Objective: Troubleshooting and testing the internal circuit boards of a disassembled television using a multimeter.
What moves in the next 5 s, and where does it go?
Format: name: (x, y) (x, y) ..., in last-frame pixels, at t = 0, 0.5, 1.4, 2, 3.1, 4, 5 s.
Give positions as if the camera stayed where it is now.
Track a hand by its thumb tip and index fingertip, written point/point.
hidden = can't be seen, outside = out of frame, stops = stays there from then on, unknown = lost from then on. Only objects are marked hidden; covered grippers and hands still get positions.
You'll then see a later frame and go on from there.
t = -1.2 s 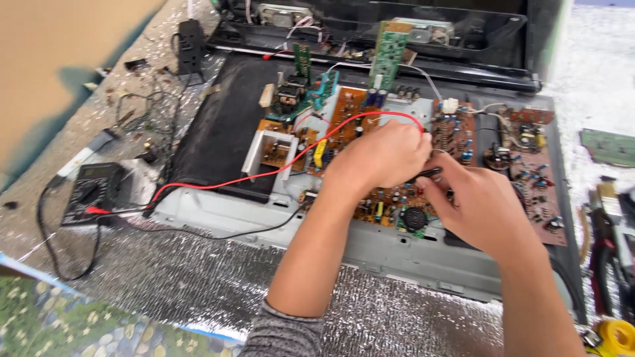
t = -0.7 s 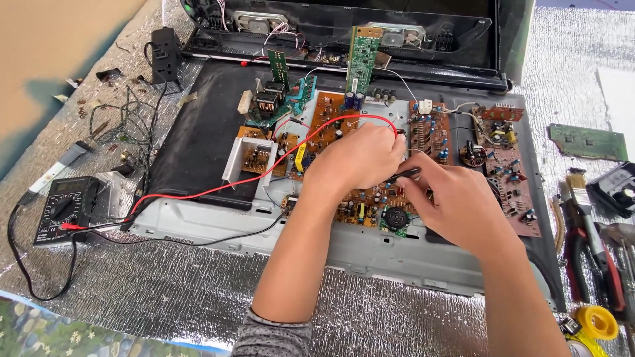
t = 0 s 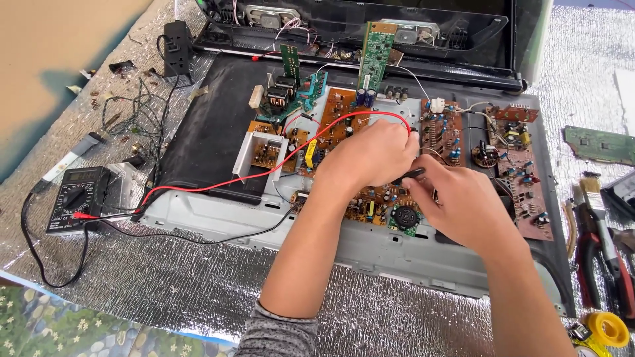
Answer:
red multimeter probe: (410, 131) (412, 131) (413, 132) (412, 129) (414, 130) (413, 130) (437, 138)
black multimeter probe: (413, 175) (421, 174) (417, 175) (428, 175) (418, 176) (415, 177) (447, 172)
left hand: (411, 138)/(391, 164) (412, 140)/(395, 164) (412, 137)/(392, 165) (414, 133)/(391, 163) (416, 136)/(395, 164) (414, 137)/(396, 162) (454, 142)/(421, 167)
right hand: (412, 186)/(422, 181) (417, 185)/(421, 178) (415, 187)/(421, 181) (425, 185)/(424, 178) (417, 188)/(425, 182) (415, 188)/(422, 181) (456, 185)/(451, 176)

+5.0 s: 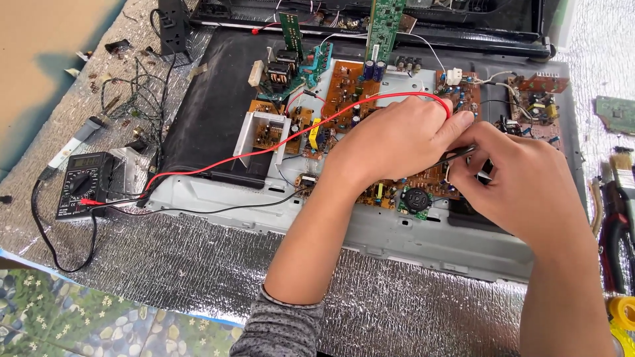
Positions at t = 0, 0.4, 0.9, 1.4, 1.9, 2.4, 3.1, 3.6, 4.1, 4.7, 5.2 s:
red multimeter probe: (449, 113) (441, 108) (442, 101) (436, 86) (441, 88) (443, 86) (373, 106) (31, 168) (94, 192) stops
black multimeter probe: (460, 151) (466, 140) (458, 143) (458, 138) (453, 135) (455, 133) hidden hidden hidden hidden hidden
soldering iron with white handle: (70, 148) (70, 148) (70, 148) (70, 148) (70, 148) (70, 148) (70, 148) (70, 148) (70, 148) (53, 152) outside
left hand: (469, 116)/(431, 145) (454, 108)/(430, 130) (455, 99)/(433, 126) (447, 80)/(424, 116) (448, 85)/(426, 122) (451, 87)/(431, 122) (407, 158)/(407, 154) outside/(12, 168) outside/(7, 178) (32, 190)/(33, 189) outside
right hand: (470, 164)/(465, 154) (469, 149)/(462, 134) (462, 149)/(456, 129) (456, 137)/(453, 120) (455, 141)/(449, 125) (456, 138)/(452, 122) (460, 172)/(468, 129) (417, 181)/(416, 152) (442, 156)/(439, 142) (440, 155)/(434, 136) (540, 185)/(527, 159)

